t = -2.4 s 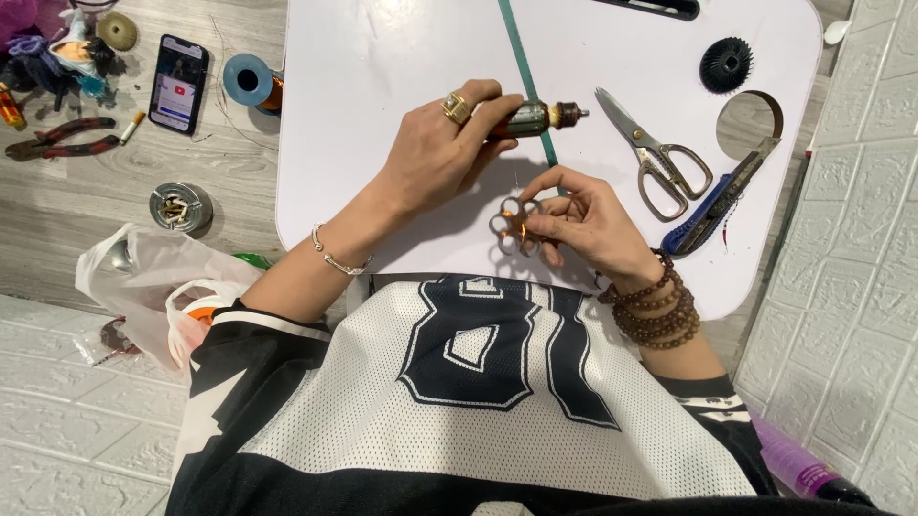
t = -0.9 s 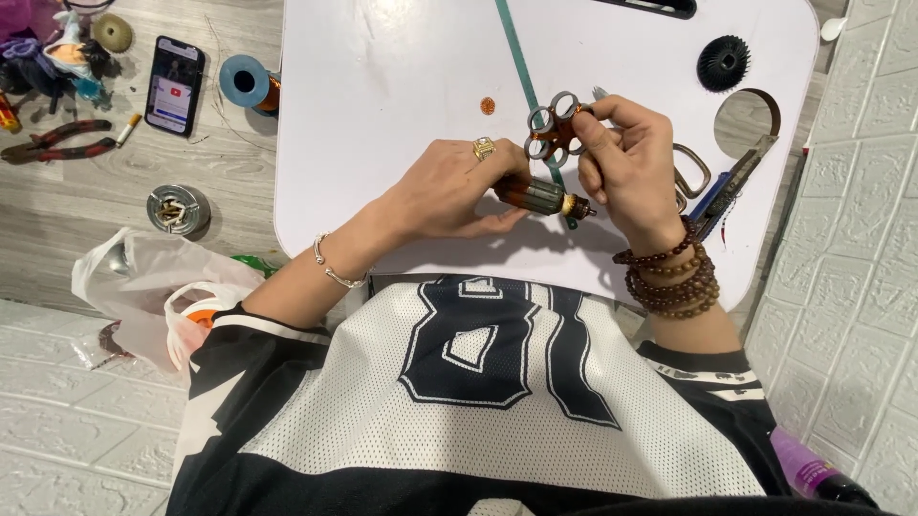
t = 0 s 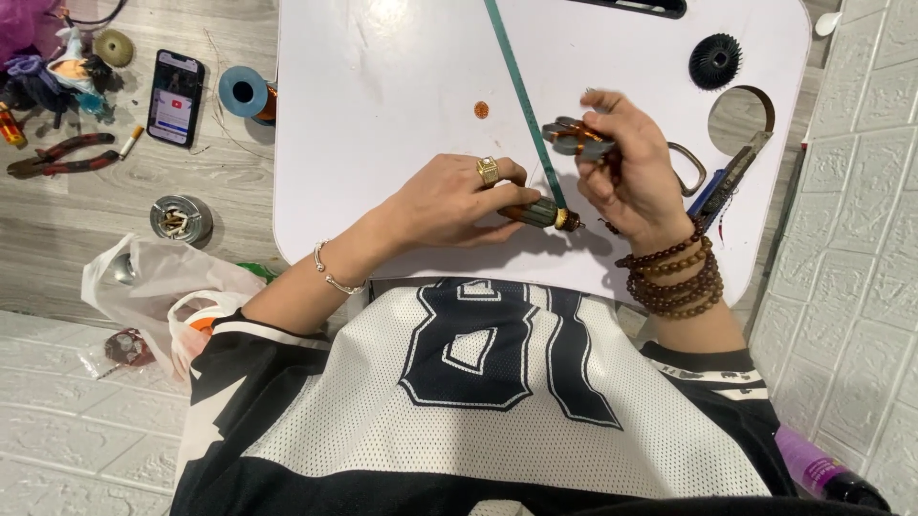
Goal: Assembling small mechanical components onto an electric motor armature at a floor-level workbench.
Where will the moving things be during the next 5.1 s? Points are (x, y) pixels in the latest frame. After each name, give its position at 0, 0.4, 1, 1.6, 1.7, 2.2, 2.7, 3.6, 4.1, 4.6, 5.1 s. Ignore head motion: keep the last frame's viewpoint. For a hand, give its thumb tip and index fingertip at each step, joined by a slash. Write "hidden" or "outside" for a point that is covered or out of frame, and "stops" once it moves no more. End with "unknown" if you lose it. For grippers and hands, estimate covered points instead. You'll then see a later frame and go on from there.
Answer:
copper-wound motor armature: (536, 212) (534, 208) (541, 216) (536, 177) (533, 166) (532, 158) (530, 159) (520, 152) (519, 144) (518, 140) (513, 138)
multi-ring metal bobbin with copper wire: (579, 139) (597, 115) (548, 122) (552, 205) (537, 196) (532, 191) (535, 191) (553, 181) (551, 167) (550, 162) (553, 158)
left hand: (521, 218)/(537, 189) (520, 217)/(533, 184) (521, 225)/(550, 187) (522, 189)/(535, 149) (517, 176)/(530, 139) (516, 172)/(524, 133) (512, 161)/(533, 134) (519, 170)/(526, 124) (518, 160)/(523, 121) (518, 157)/(523, 115) (521, 155)/(522, 113)
right hand: (591, 116)/(584, 97) (603, 127)/(597, 100) (556, 112)/(549, 123) (538, 181)/(521, 151) (543, 174)/(525, 179) (532, 202)/(524, 197) (543, 196)/(534, 199) (539, 176)/(539, 189) (536, 165)/(535, 178) (529, 164)/(548, 149) (536, 167)/(570, 147)

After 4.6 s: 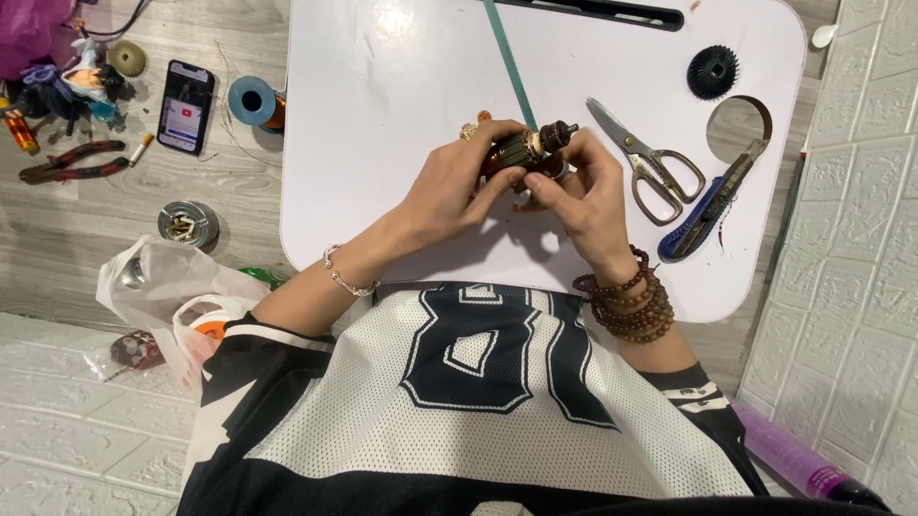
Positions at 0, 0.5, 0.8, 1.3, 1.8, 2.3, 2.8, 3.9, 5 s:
copper-wound motor armature: (518, 149) (513, 147) (512, 137) (502, 128) (515, 148) (526, 155) (527, 150) (519, 159) (505, 137)
multi-ring metal bobbin with copper wire: (549, 171) (553, 167) (548, 165) (542, 178) (546, 179) (546, 179) (555, 186) (571, 184) (600, 209)
left hand: (518, 166)/(523, 125) (521, 164)/(522, 123) (513, 152)/(517, 118) (483, 131)/(518, 113) (526, 167)/(528, 120) (517, 168)/(531, 129) (515, 160)/(538, 123) (528, 182)/(529, 127) (507, 159)/(520, 109)
right hand: (529, 173)/(547, 158) (535, 176)/(569, 157) (510, 186)/(541, 128) (517, 194)/(541, 141) (519, 190)/(552, 138) (515, 185)/(554, 140) (519, 195)/(555, 172) (537, 190)/(555, 163) (578, 243)/(604, 195)

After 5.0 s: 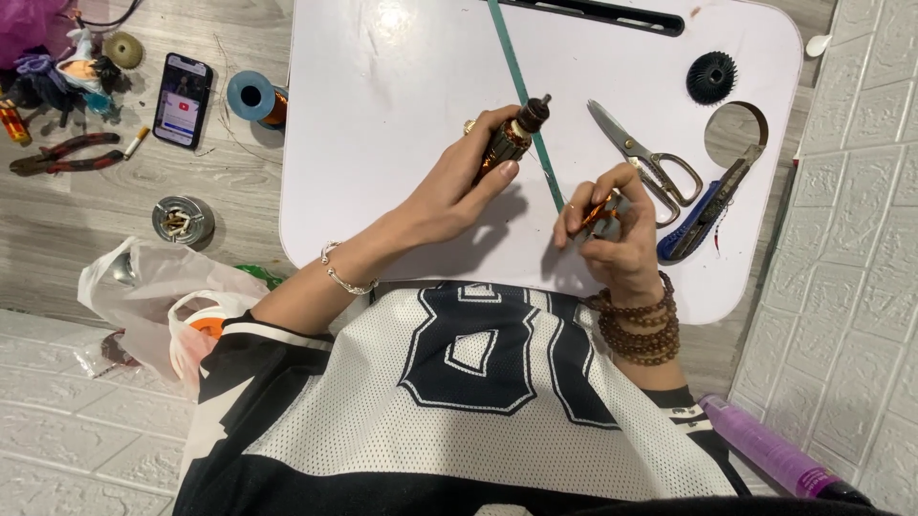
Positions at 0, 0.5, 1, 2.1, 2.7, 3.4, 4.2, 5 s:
copper-wound motor armature: (509, 142) (488, 139) (504, 138) (529, 158) (533, 167) (526, 163) (527, 154) (522, 164)
multi-ring metal bobbin with copper wire: (601, 215) (605, 217) (599, 229) (582, 222) (581, 223) (561, 201) (562, 200) (593, 185)
left hand: (512, 163)/(525, 115) (512, 159)/(499, 102) (515, 159)/(518, 108) (517, 173)/(538, 144) (537, 187)/(555, 142) (536, 183)/(543, 137) (531, 178)/(539, 135) (527, 179)/(529, 138)
right hand: (579, 247)/(605, 201) (596, 219)/(604, 188) (590, 233)/(599, 198) (563, 239)/(578, 196) (561, 242)/(587, 197) (553, 220)/(572, 178) (553, 218)/(570, 177) (564, 195)/(596, 167)

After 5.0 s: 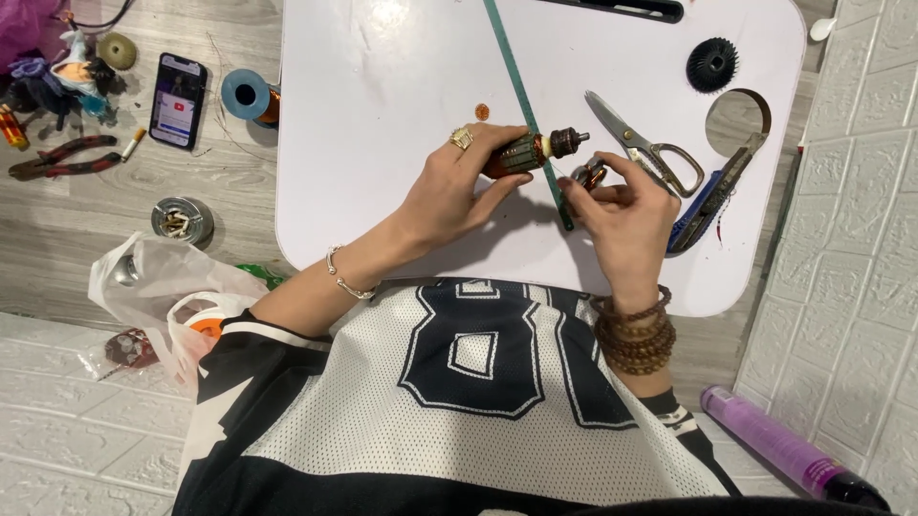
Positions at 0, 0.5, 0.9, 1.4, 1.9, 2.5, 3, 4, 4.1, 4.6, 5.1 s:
copper-wound motor armature: (519, 155) (505, 132) (509, 137) (513, 148) (511, 146) (513, 149) (528, 172) (536, 176) (536, 174) (535, 172) (507, 134)
multi-ring metal bobbin with copper wire: (588, 176) (571, 188) (574, 186) (581, 184) (586, 179) (580, 198) stops
left hand: (524, 170)/(525, 128) (510, 150)/(499, 109) (514, 153)/(505, 113) (515, 166)/(511, 123) (511, 164)/(507, 121) (517, 169)/(513, 121) (526, 188)/(530, 151) (526, 186)/(528, 156) (528, 188)/(527, 159) (521, 185)/(520, 157) (494, 141)/(491, 120)
right hand: (564, 185)/(596, 156) (544, 196)/(576, 179) (540, 192)/(576, 182) (567, 191)/(585, 173) (577, 209)/(581, 155) (546, 211)/(588, 164) (547, 178)/(544, 154) (555, 181)/(554, 160) (557, 180)/(556, 159) (555, 177)/(555, 156) (530, 187)/(533, 147)

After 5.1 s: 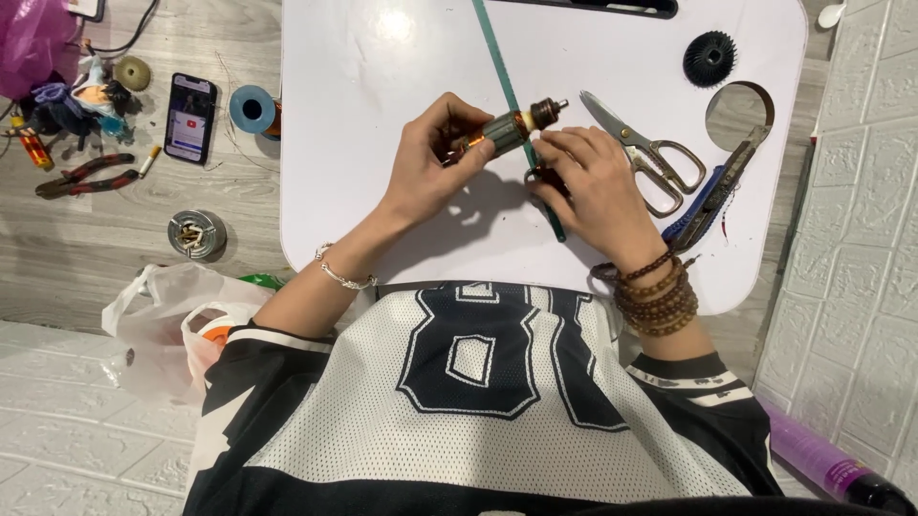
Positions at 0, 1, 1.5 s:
copper-wound motor armature: (505, 133) (504, 121) (492, 116)
left hand: (492, 141)/(488, 120) (489, 138)/(483, 119) (480, 130)/(479, 98)
right hand: (532, 185)/(534, 144) (498, 165)/(501, 150) (528, 159)/(510, 149)

